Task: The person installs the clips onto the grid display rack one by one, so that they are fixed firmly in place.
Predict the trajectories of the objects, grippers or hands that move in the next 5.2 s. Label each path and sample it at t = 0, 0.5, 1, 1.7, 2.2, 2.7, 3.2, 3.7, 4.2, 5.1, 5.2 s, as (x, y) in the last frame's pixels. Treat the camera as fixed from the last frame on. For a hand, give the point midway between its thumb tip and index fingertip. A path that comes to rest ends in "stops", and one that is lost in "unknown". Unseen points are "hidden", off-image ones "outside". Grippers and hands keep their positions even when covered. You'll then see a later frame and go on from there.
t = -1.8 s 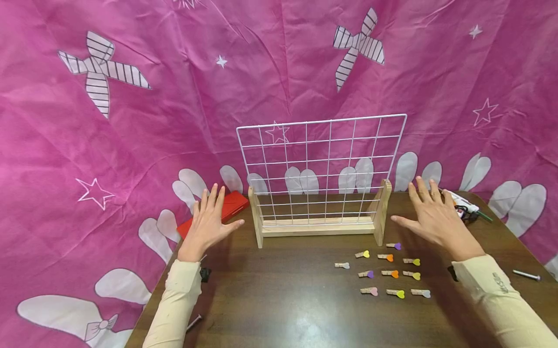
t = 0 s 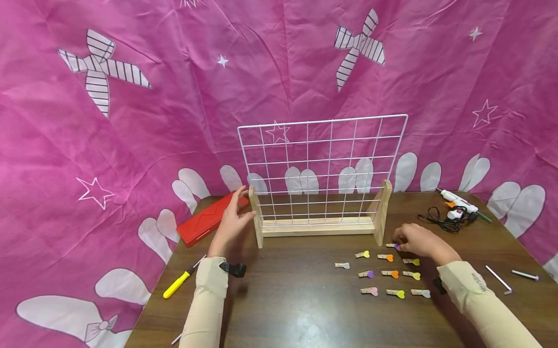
purple heart wooden clip: (394, 246) (392, 244) (397, 239) (390, 212) (362, 183) (318, 144) (272, 124) (247, 121) stops
right hand: (394, 246) (396, 248) (398, 240) (391, 210) (366, 178) (321, 141) (275, 116) (249, 111) (245, 111) (268, 109) (277, 113)

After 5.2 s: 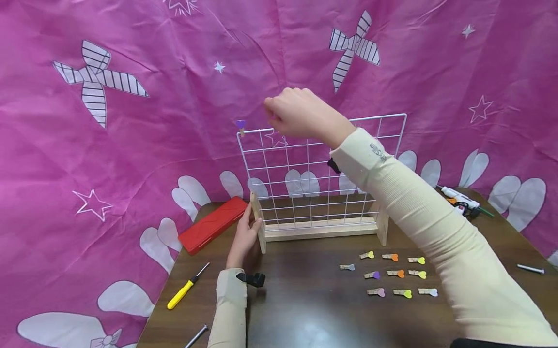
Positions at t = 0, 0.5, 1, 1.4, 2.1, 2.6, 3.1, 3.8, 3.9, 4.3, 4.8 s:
yellow heart wooden clip: (367, 255) (367, 255) (367, 255) (367, 255) (367, 255) (364, 255) (354, 243) (334, 203) (329, 192) (295, 147) (267, 123)
right hand: (275, 117) (314, 144) (341, 186) (356, 216) (367, 255) (370, 257) (358, 244) (342, 197) (337, 186) (301, 145) (269, 119)

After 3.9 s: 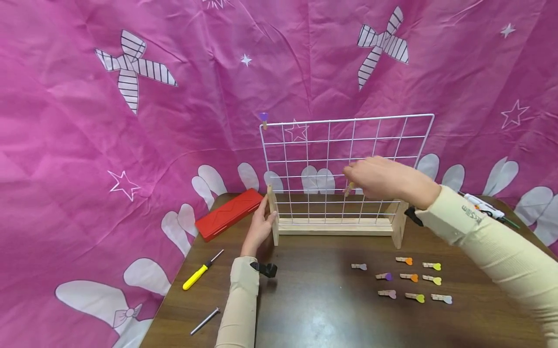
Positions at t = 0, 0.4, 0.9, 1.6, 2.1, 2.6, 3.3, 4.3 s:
yellow heart wooden clip: (349, 189) (318, 143) (291, 118) (280, 123) stops
right hand: (357, 184) (324, 142) (294, 115) (276, 114) (287, 108) (337, 143) (395, 222) (409, 263)

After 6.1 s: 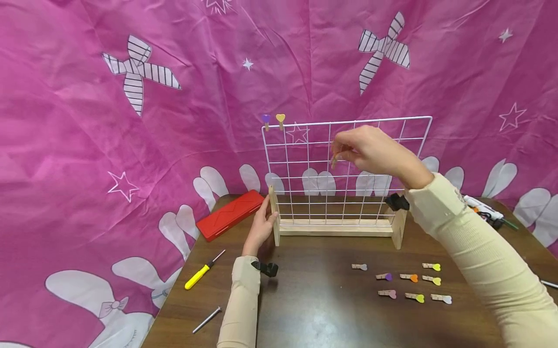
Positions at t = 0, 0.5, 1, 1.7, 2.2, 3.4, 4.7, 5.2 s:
orange heart wooden clip: (334, 161) (304, 121) (297, 120) stops
yellow-green heart wooden clip: (432, 266) (432, 266) (432, 266) (432, 266) (432, 266) (432, 266) (433, 267) (420, 246)
right hand: (335, 156) (310, 113) (302, 111) (299, 116) (329, 134) (420, 241) (437, 271) (424, 246)

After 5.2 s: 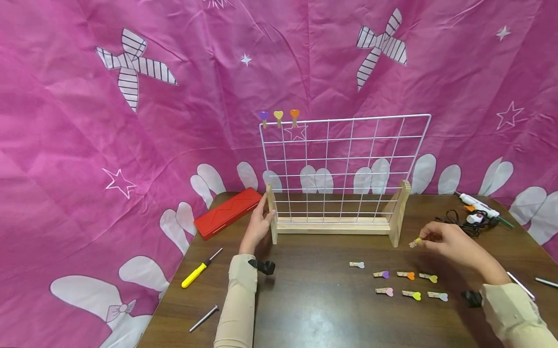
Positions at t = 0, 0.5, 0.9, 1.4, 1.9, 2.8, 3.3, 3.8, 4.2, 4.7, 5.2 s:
yellow-green heart wooden clip: (416, 243) (376, 209) (347, 161) (314, 115) stops
right hand: (420, 243) (380, 208) (350, 158) (319, 109) (314, 111) (338, 143) (351, 200) (359, 249) (361, 262) (362, 267) (361, 266)

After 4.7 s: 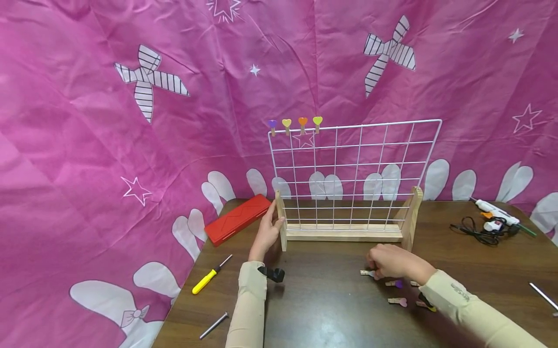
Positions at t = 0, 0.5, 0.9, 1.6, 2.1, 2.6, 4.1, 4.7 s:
white heart wooden clip: (369, 273) (368, 273) (377, 261) (365, 188) (337, 120) (332, 124) stops
right hand: (374, 275) (372, 274) (374, 258) (365, 187) (338, 115) (333, 119) (388, 193) (393, 260)

